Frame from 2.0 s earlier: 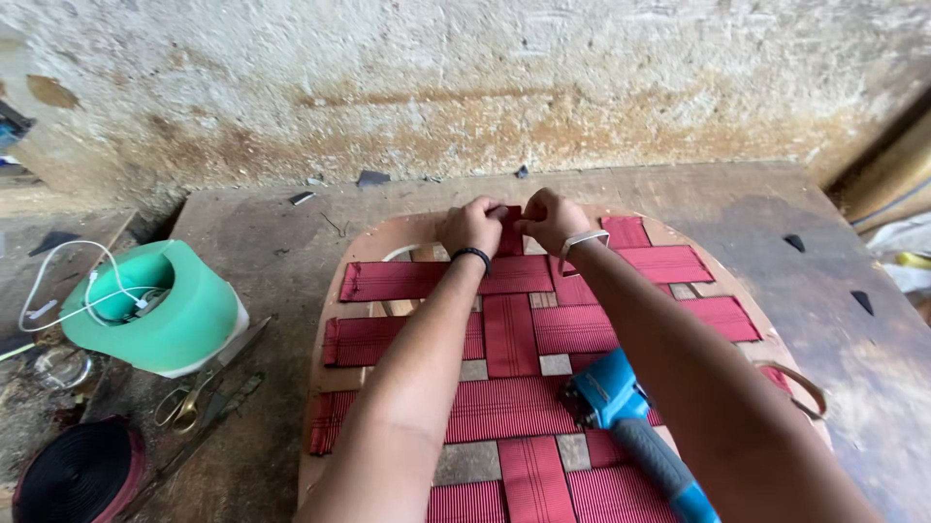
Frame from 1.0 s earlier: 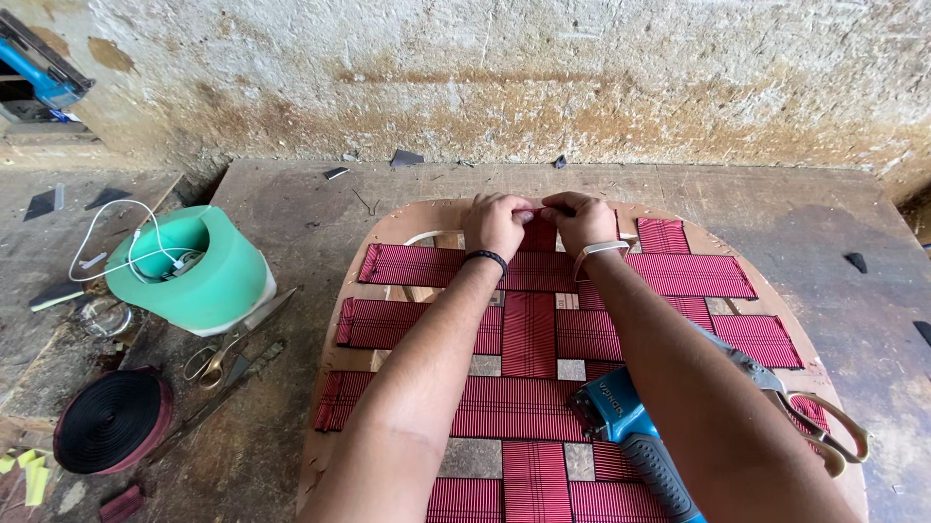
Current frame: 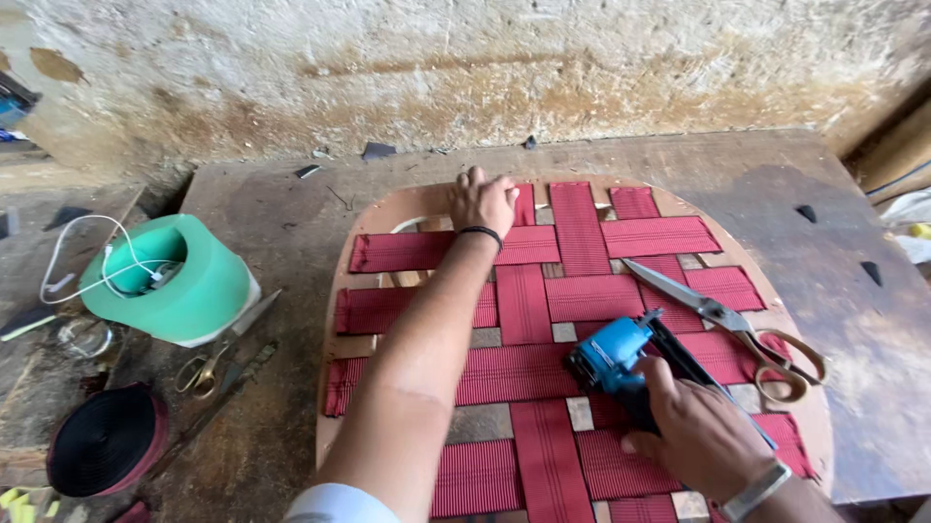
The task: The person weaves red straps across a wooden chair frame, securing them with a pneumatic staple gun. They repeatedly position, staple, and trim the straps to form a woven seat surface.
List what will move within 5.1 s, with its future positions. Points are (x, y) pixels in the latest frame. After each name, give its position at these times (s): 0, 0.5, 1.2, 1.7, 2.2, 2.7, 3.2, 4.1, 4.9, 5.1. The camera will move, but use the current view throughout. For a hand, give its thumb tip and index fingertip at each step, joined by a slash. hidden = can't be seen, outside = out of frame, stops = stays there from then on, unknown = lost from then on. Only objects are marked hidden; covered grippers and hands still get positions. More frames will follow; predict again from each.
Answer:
long red webbing strap: (522, 305) (521, 297) (526, 295) (527, 295) (528, 294) (555, 417) (555, 417) (558, 461) (554, 417) (551, 410)
blue pneumatic staple gun: (637, 378) (587, 194) (549, 176) (541, 175) (521, 176) (642, 310) (681, 388) stops
left hand: (513, 192)/(509, 188) (514, 202)/(502, 173) (512, 197)/(500, 173) (514, 197)/(459, 159) (503, 201)/(454, 157) (519, 195)/(460, 153) (520, 324)/(487, 268) (511, 350)/(509, 368) (544, 327)/(545, 325) (550, 336)/(555, 338)
right hand: (615, 436)/(646, 370) (567, 200)/(576, 207) (534, 175)/(538, 183) (527, 176)/(532, 183) (504, 180)/(513, 186) (642, 362)/(640, 304) outside outside outside outside/(616, 477)

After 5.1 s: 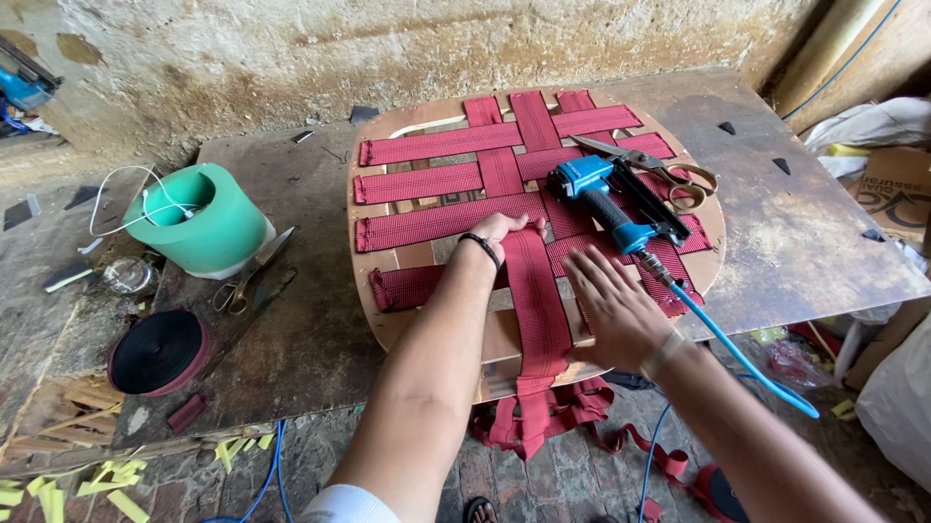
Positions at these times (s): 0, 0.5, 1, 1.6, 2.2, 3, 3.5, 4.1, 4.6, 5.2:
long red webbing strap: (535, 298) (516, 301) (519, 284) (516, 304) (528, 305) (495, 293) (485, 287) (485, 283) (493, 273) (495, 284)
left hand: (525, 215)/(529, 219) (519, 212)/(533, 218) (554, 302)/(567, 313) (507, 235)/(509, 238) (525, 228)/(536, 236) (506, 213)/(521, 223) (495, 214)/(508, 227) (492, 208)/(505, 213) (519, 290)/(527, 296) (522, 324)/(536, 340)
right hand: (565, 353)/(569, 257) (561, 333)/(571, 254) (585, 329)/(577, 245) (594, 348)/(579, 254) (594, 365)/(575, 254) (565, 318)/(545, 251) (544, 325)/(544, 247) (548, 323)/(545, 251) (558, 309)/(539, 250) (546, 320)/(540, 246)

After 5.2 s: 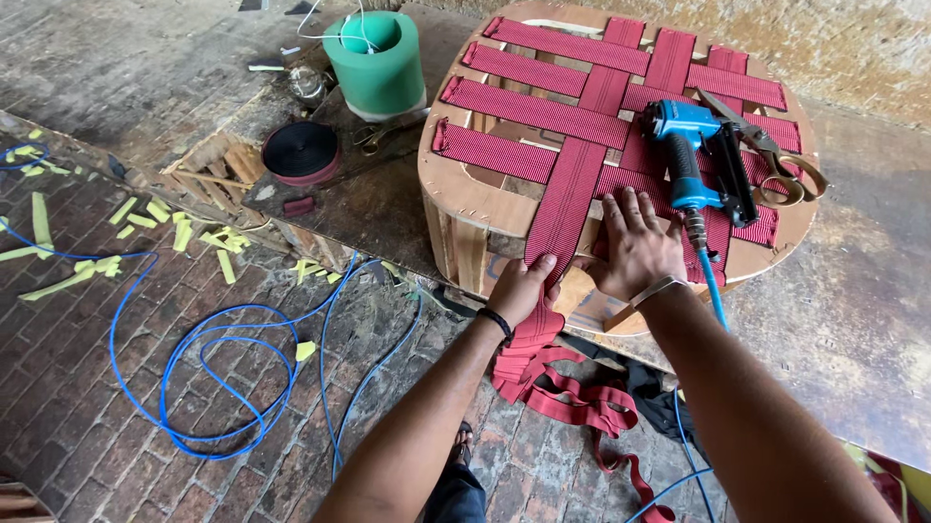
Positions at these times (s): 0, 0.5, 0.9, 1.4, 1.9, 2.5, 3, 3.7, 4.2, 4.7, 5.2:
long red webbing strap: (556, 225) (564, 214) (571, 224) (576, 238) (577, 219) (580, 201) (566, 187) (558, 229) (563, 232) (550, 231) (561, 234)
blue pneumatic staple gun: (691, 153) (691, 153) (694, 145) (628, 277) (597, 256) (604, 242) (607, 238) (717, 221) (713, 219) stops
large brass-handled scissors: (759, 142) (759, 142) (759, 142) (759, 142) (759, 142) (759, 142) (759, 142) (759, 142) (759, 142) (768, 147) (744, 254)
left hand: (551, 256)/(557, 280) (558, 255)/(554, 273) (563, 273)/(563, 279) (569, 280)/(570, 289) (571, 280)/(569, 294) (574, 272)/(573, 286) (559, 262)/(560, 272) (532, 260)/(519, 266) (542, 254)/(541, 245) (534, 287)/(532, 287) (542, 286)/(538, 275)
right hand: (573, 261)/(608, 190) (622, 211)/(649, 174) (672, 195)/(725, 146) (607, 295)/(620, 310) (570, 280)/(587, 302) (578, 259)/(594, 278) (585, 257)/(601, 272) (710, 267)/(710, 211) (705, 264)/(706, 207) (776, 197)/(793, 184) (778, 302)/(779, 319)

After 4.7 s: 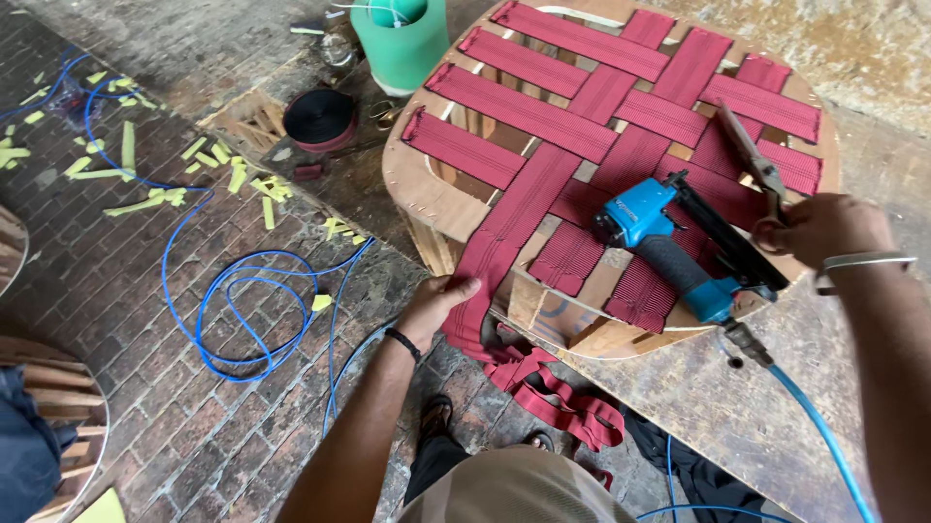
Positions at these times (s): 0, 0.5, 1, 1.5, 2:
large brass-handled scissors: (765, 177) (695, 289) (585, 300) (564, 290) (536, 287)
left hand: (476, 284)/(481, 284) (477, 285)/(482, 274) (474, 283)/(480, 285) (470, 280)/(477, 278) (467, 290)/(461, 291)
right hand: (759, 234)/(783, 223) (713, 345)/(720, 363) (621, 311)/(647, 345) (601, 300)/(638, 324) (563, 304)/(598, 331)

